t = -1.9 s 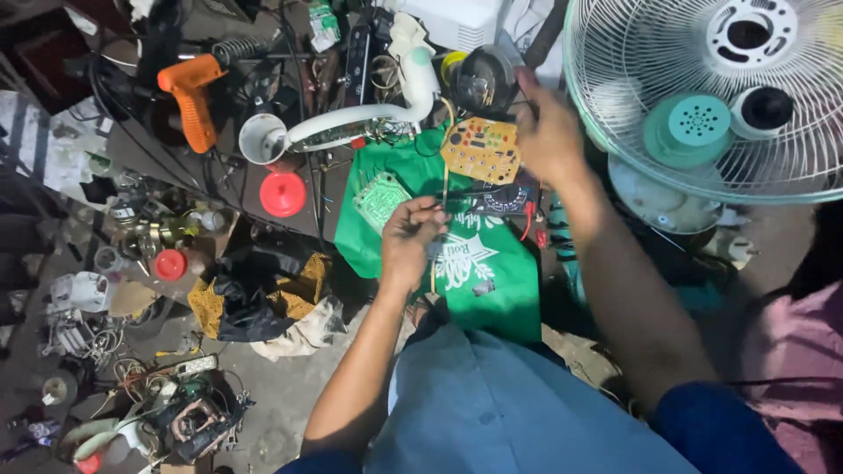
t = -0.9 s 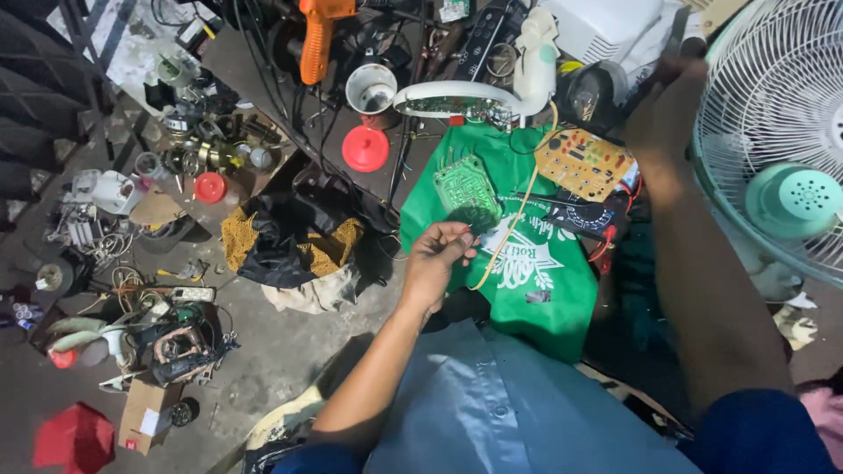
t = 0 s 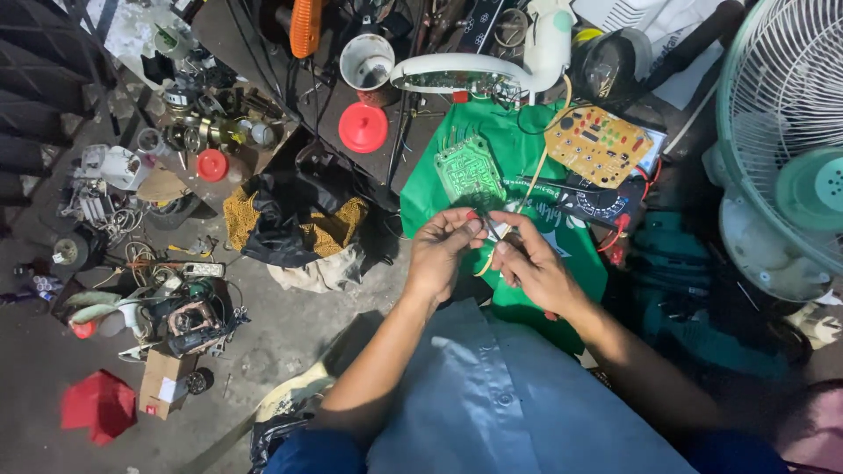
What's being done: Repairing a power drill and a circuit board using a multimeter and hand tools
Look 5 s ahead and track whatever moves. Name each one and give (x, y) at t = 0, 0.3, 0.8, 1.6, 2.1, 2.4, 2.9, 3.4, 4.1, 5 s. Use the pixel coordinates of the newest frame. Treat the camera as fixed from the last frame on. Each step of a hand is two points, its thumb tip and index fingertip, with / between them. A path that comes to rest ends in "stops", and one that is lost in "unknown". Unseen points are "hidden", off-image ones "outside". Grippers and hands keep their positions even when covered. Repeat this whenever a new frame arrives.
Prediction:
red-handled utility knife: (523, 273) (524, 274) (530, 280) (531, 281) (531, 279) (531, 277) (532, 278) (533, 280) (530, 283) (530, 290)

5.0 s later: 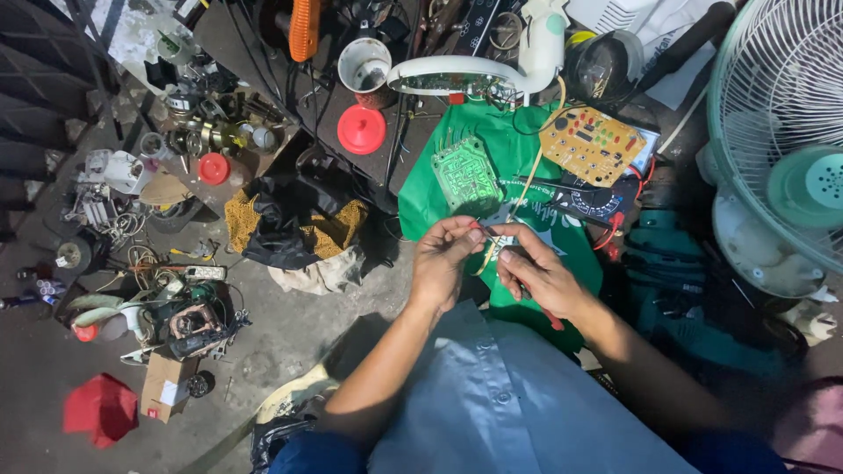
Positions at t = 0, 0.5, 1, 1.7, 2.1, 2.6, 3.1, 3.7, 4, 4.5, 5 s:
short thin red wire: (476, 226) (477, 230) (479, 232) (487, 235) (488, 237) (485, 236) (483, 236) (481, 239) stops
left hand: (479, 234)/(471, 220) (480, 239)/(474, 225) (482, 240)/(476, 228) (490, 245)/(484, 232) (490, 246)/(484, 233) (485, 244)/(480, 231) (484, 245)/(479, 232) (483, 247)/(480, 240) stops

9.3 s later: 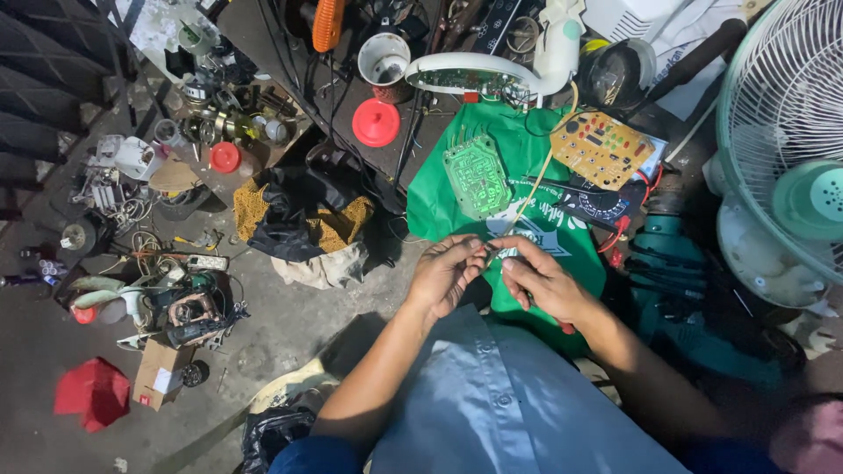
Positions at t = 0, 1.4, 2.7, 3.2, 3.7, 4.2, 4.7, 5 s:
red-handled utility knife: (536, 294) (540, 291) (544, 304) (552, 322) (559, 332) stops
short thin red wire: (485, 245) (492, 248) (494, 249) (498, 264) (503, 277) stops
left hand: (477, 241)/(478, 239) (483, 248)/(485, 243) (488, 254)/(493, 253) (492, 268)/(497, 269) (499, 280)/(502, 281) (501, 284)/(504, 284) stops
right hand: (509, 263)/(493, 244) (512, 260)/(498, 240) (526, 268)/(515, 248) (528, 283)/(515, 264) (532, 296)/(518, 276) (538, 290)/(526, 275) (533, 293)/(521, 274) (534, 294)/(520, 272)

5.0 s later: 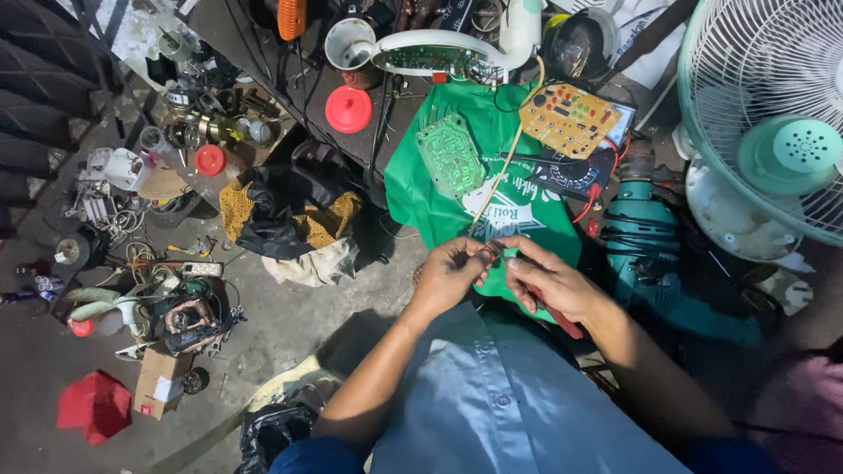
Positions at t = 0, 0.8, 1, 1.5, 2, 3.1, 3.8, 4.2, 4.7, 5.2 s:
short thin red wire: (490, 249) (488, 250) (486, 251) hidden hidden hidden (477, 241) (479, 236) (473, 237) (484, 237)
left hand: (486, 258)/(489, 256) (486, 259)/(488, 258) (485, 259)/(487, 258) (486, 258)/(486, 256) (487, 254)/(487, 254) (486, 253)/(486, 254) (478, 246)/(481, 245) (479, 239)/(481, 240) stops

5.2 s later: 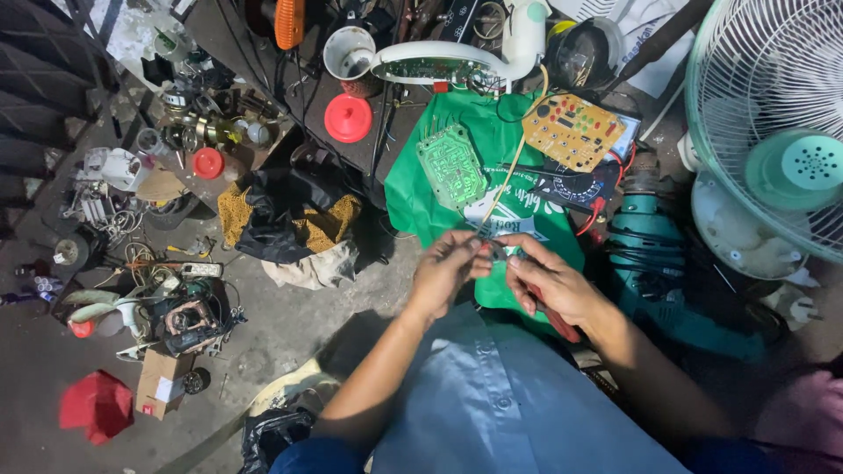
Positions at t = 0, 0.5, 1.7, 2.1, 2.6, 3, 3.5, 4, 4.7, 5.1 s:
short thin red wire: (485, 245) (482, 242) (479, 240) (468, 228) (466, 214) (437, 186) (302, 81) (291, 64) (270, 111) (327, 169)
orange soldering gun: (290, 17) (290, 17) (290, 17) (290, 17) (290, 17) (290, 17) (290, 17) (296, 3) (259, 52) (344, 138)
left hand: (474, 245)/(479, 244) (479, 247)/(480, 241) (473, 239)/(475, 239) (460, 225)/(460, 223) (455, 216)/(457, 212) (434, 194)/(432, 190) (310, 91)/(304, 89) (299, 70)/(294, 69) (270, 113)/(268, 110) (319, 169)/(320, 165)
right hand: (515, 263)/(498, 243) (518, 255)/(503, 240) (511, 263)/(495, 242) (564, 184)/(563, 160) (639, 18)/outside (544, 46)/(552, 49) (310, 59)/(333, 47) (307, 55)/(327, 57) (302, 115)/(313, 86) (395, 191)/(386, 145)

